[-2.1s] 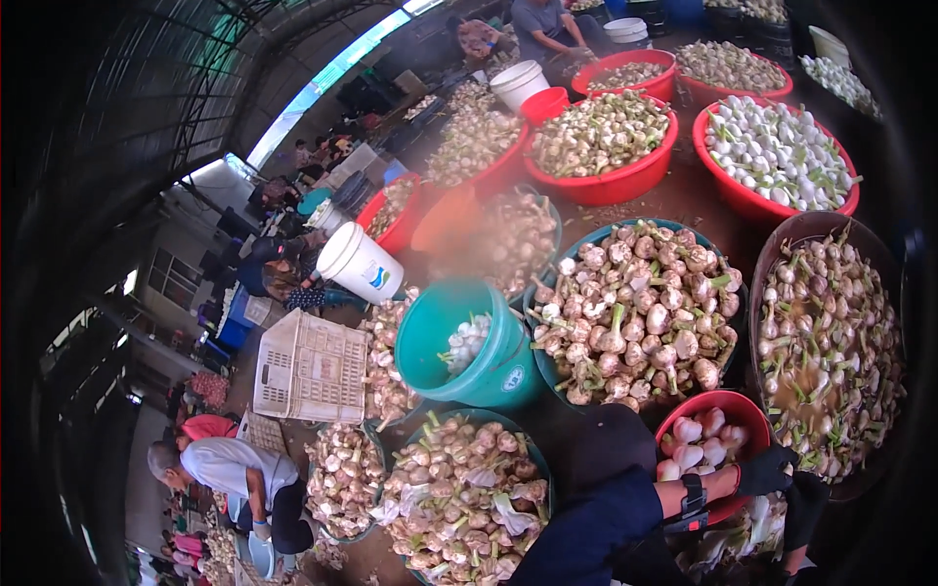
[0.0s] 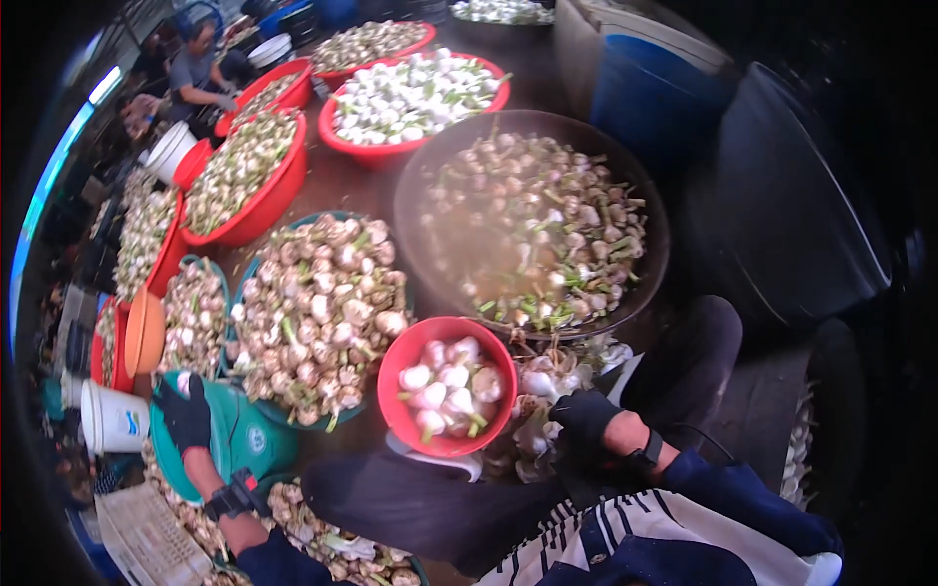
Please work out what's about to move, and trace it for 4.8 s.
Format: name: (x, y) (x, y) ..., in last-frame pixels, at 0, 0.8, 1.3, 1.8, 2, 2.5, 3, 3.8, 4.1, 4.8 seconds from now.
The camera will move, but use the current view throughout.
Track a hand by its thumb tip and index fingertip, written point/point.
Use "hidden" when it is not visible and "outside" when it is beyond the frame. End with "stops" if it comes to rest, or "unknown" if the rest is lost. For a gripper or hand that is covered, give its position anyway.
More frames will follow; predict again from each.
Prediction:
garlic bulb with green stem: hidden hidden (493, 298) (501, 310) (505, 320) (516, 330) (523, 352) (524, 359) (532, 368) (524, 390)
left hand: (185, 378)/(162, 367) (517, 351)/(514, 338) (484, 303)/(489, 287) (499, 330)/(487, 300) (500, 337)/(498, 307) (515, 342)/(516, 316) (533, 366)/(530, 346) (532, 372)/(521, 338) (531, 377)/(526, 337) (530, 367)/(540, 363)
right hand: (565, 430)/(559, 419) (530, 273)/(527, 271) (532, 297)/(528, 282) (526, 323)/(529, 316) (532, 333)/(539, 331) (566, 326)/(560, 316) (545, 352)/(545, 341) (536, 349)/(542, 352) (552, 346)/(559, 344) (552, 259)/(555, 254)

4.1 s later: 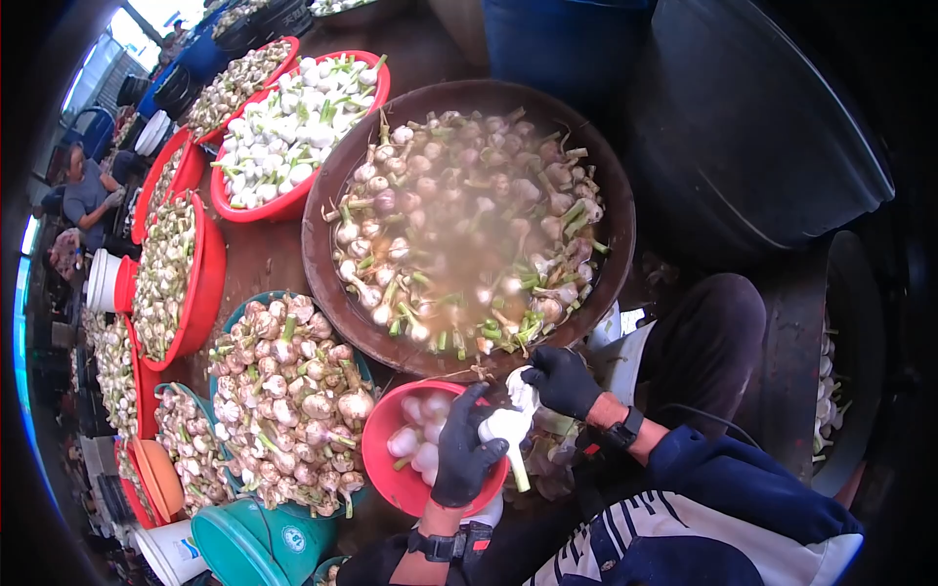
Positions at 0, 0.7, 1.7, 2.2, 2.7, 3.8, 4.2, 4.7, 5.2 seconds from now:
garlic bulb with green stem: (504, 428) (503, 458) (482, 430) (480, 453) (486, 454) (491, 456) (869, 399) hidden hidden
small garlic bulb with green stem: hidden hidden (458, 390) (487, 413) (486, 405) (493, 422) (877, 359) hidden hidden
left hand: (506, 441)/(487, 394) (502, 428)/(512, 418) (464, 401)/(450, 382) (487, 425)/(475, 403) (489, 417)/(483, 388) (486, 425)/(496, 394) (854, 419)/(869, 369) (529, 425)/(540, 416) (447, 397)/(459, 379)
right hand: (522, 379)/(530, 372) (495, 258)/(497, 249) (480, 392)/(481, 386) (519, 372)/(521, 371) (513, 408)/(508, 394) (560, 344)/(556, 345) (538, 405)/(535, 392) (495, 306)/(493, 301) (497, 382)/(482, 371)

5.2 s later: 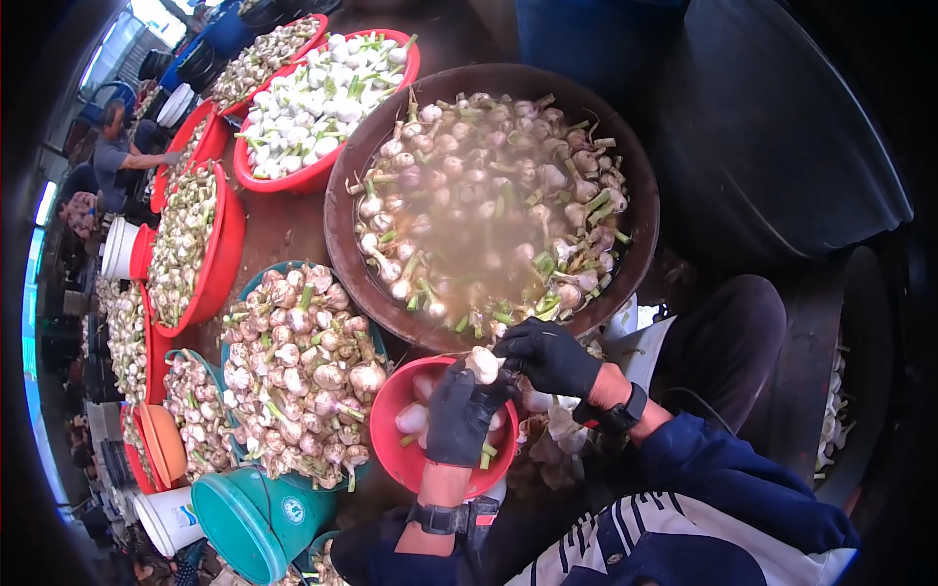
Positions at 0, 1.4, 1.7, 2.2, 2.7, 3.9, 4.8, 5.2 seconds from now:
small garlic bulb: (482, 365) (499, 379) (506, 377) (508, 388) (508, 396) (501, 439) hidden hidden
left hand: (463, 374)/(476, 357) (490, 393)/(485, 371) (508, 395)/(505, 369) (515, 403)/(506, 382) (519, 405)/(505, 376) (492, 443)/(502, 420) (337, 468)/(337, 444) (463, 394)/(468, 382)
right hand: (514, 363)/(500, 351) (540, 367)/(535, 352) (523, 391)/(524, 366) (527, 389)/(528, 385) (530, 384)/(528, 379) (559, 388)/(559, 374) (435, 309)/(433, 302) (463, 312)/(461, 300)

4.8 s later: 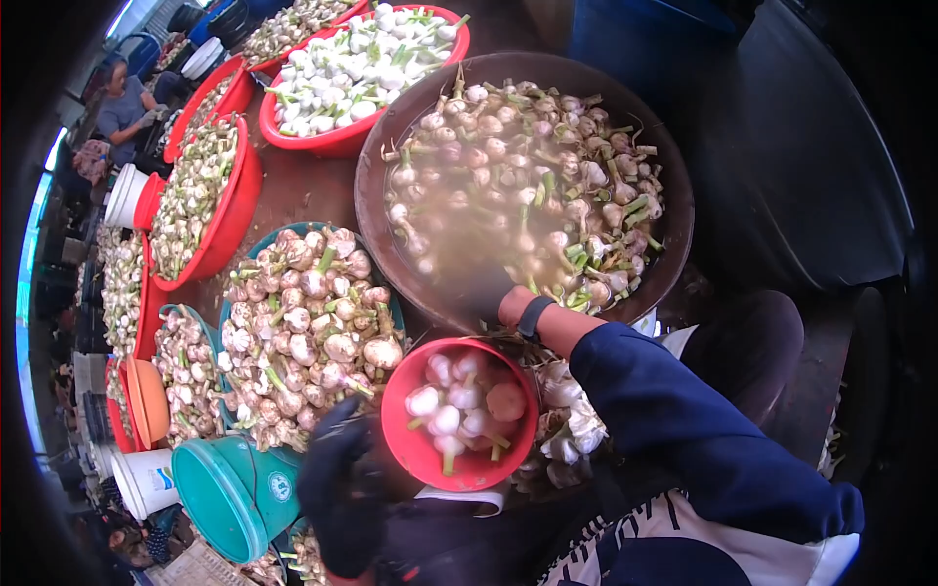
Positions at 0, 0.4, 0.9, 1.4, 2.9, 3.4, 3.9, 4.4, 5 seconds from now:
garlic bulb with green stem: hidden hidden (477, 358) (490, 372) (516, 387) (527, 391) (531, 402) (506, 393) (537, 419)
left hand: (355, 455)/(353, 428) (485, 384)/(490, 372) (480, 370)/(470, 348) (496, 380)/(481, 358) (520, 396)/(519, 372) (530, 411)/(526, 371) (537, 415)/(535, 382) (509, 410)/(506, 371) (538, 414)/(541, 403)
right hand: (453, 295)/(450, 289) (480, 302)/(478, 290) (497, 366)/(489, 337) (518, 383)/(519, 376) (540, 394)/(539, 381) (541, 386)/(543, 377) (544, 376)/(547, 375) (537, 404)/(541, 391) (581, 379)/(579, 372)

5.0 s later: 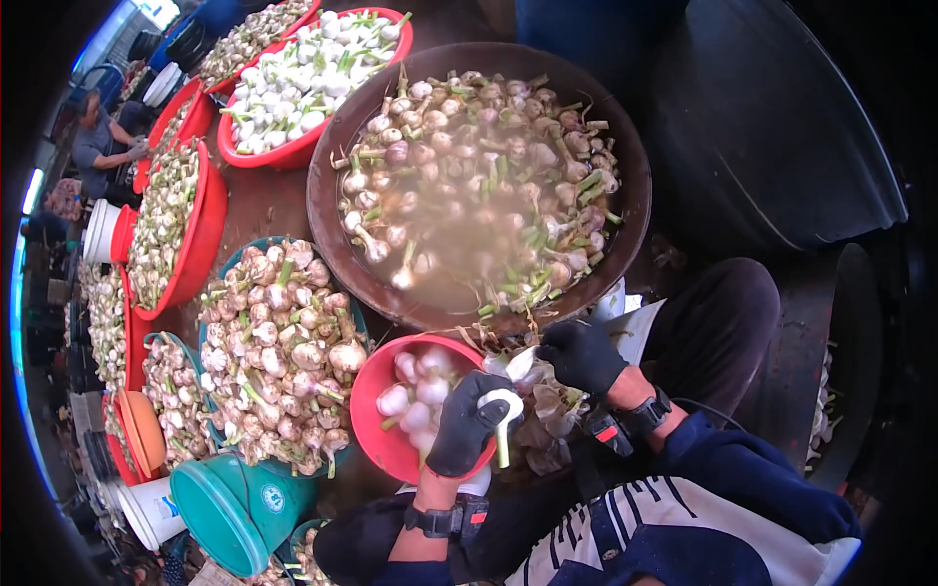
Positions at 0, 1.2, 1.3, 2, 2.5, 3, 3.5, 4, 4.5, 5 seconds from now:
garlic bulb with green stem: hidden (459, 357) (461, 356) (481, 366) (483, 356) (491, 336) (503, 345) (506, 346) (518, 371) (499, 364)
left hand: (501, 400)/(504, 389) (471, 365)/(457, 346) (473, 364)/(457, 346) (489, 375)/(477, 353) (491, 363)/(474, 339) (500, 337)/(485, 327) (509, 345)/(496, 337) (507, 349)/(492, 336) (514, 385)/(510, 354) (510, 373)/(495, 342)
right hand: (547, 361)/(545, 354) (484, 357)/(486, 345) (485, 360)/(487, 348) (500, 376)/(507, 365) (508, 357)/(507, 352) (510, 338)/(499, 327) (519, 331)/(510, 326) (527, 340)/(530, 339) (556, 327)/(552, 320) (523, 377)/(520, 360)

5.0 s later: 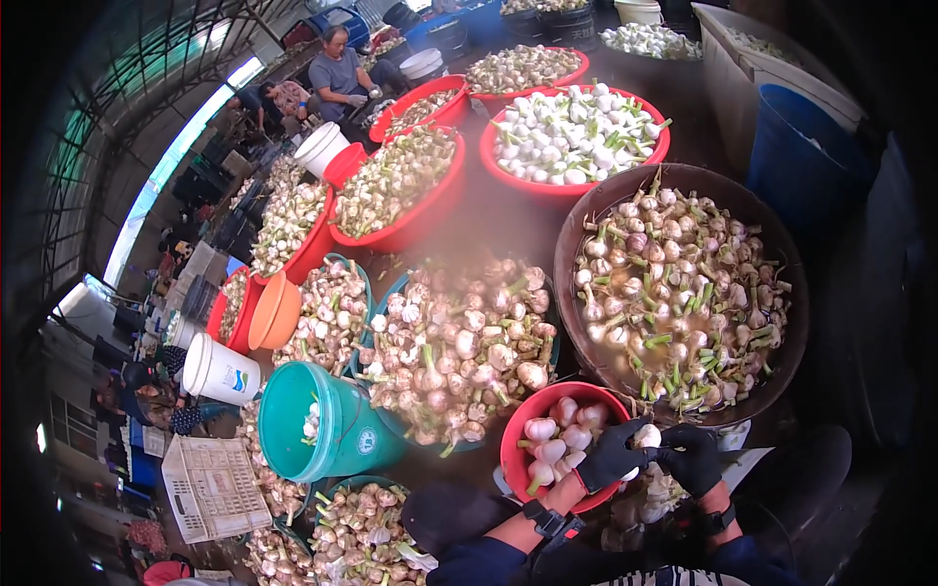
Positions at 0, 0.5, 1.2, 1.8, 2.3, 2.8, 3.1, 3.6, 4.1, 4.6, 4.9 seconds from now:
garlic bulb with green stem: (629, 472) (626, 474) (620, 468) (613, 472) (795, 491) hidden hidden hidden hidden hidden hidden
garlic bulb with green stem: (646, 437) (645, 442) (637, 437) (639, 446) (817, 449) hidden hidden hidden hidden hidden hidden
white garlic bulb with green stem: hidden hidden hidden hidden hidden hidden hidden (658, 367) (636, 404) (641, 424) (642, 418)
left hand: (650, 447)/(651, 420) (648, 456)/(655, 429) (637, 449)/(641, 421) (639, 450)/(643, 435) (795, 458)/(804, 430) (724, 473)/(739, 461) (648, 457)/(656, 452) (632, 407)/(628, 389) (629, 418)/(623, 394) (634, 429)/(635, 406) (633, 420)/(642, 400)
right hand: (658, 454)/(663, 440) (658, 452)/(662, 444) (653, 440)/(653, 444) (655, 448)/(660, 437) (668, 452)/(673, 439) (689, 371)/(695, 357) (673, 330)/(675, 318) (658, 375)/(672, 335) (655, 412)/(658, 405) (675, 413)/(678, 410) (680, 421)/(683, 406)

